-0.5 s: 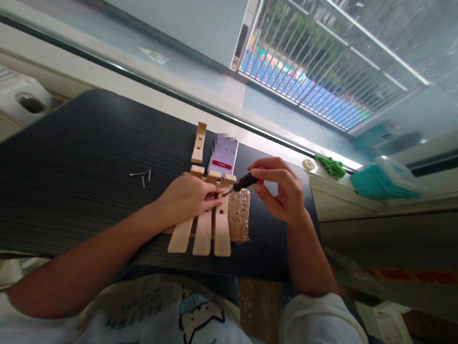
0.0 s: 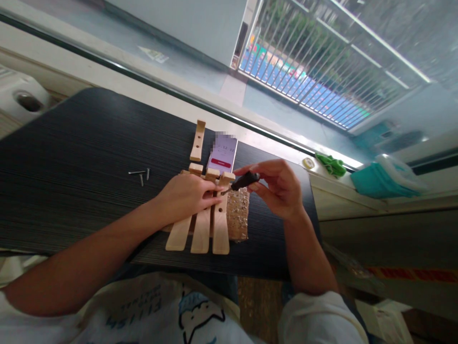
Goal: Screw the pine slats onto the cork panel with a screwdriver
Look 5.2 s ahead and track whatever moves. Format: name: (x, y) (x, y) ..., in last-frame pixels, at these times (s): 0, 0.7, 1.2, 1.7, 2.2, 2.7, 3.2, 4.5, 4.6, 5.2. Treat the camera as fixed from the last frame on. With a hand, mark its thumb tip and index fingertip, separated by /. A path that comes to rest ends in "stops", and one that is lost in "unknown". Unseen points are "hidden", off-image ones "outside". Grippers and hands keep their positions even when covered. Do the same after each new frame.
right hand: (248, 187)/(249, 171) (246, 182)/(247, 166) (242, 179)/(248, 165) (241, 178)/(251, 167) (241, 178)/(252, 167) (249, 184)/(252, 175) (248, 185)/(239, 174) (235, 185)/(241, 169) (235, 184)/(241, 168) (253, 184)/(239, 171)

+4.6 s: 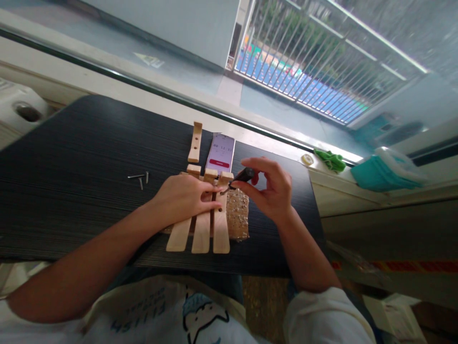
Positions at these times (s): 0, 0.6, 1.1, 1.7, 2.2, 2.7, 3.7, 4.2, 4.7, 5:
right hand: (232, 183)/(237, 166) (251, 182)/(236, 170) (247, 183)/(236, 170) (241, 182)/(238, 168) (236, 183)/(240, 171) (236, 180)/(240, 168) (244, 183)/(244, 169) (240, 183)/(246, 167) (237, 182)/(248, 168) (235, 182)/(245, 172)

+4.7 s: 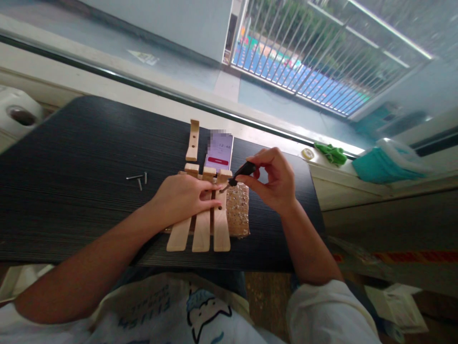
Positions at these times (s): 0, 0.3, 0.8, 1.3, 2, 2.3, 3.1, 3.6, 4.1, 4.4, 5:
right hand: (235, 180)/(246, 165) (233, 180)/(243, 170) (244, 182)/(242, 171) (240, 181)/(234, 166) (234, 182)/(237, 166) (232, 180)/(238, 166) (230, 183)/(237, 173) (245, 183)/(240, 171) (242, 182)/(234, 169) (239, 182)/(234, 167) (233, 183)/(237, 168)

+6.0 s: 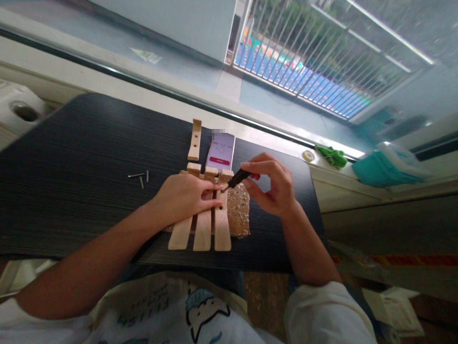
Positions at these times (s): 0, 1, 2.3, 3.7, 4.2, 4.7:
right hand: (243, 180)/(239, 171) (241, 182)/(235, 168) (234, 177)/(243, 168) (243, 178)/(232, 166) (239, 180)/(233, 168) (235, 181)/(237, 167)

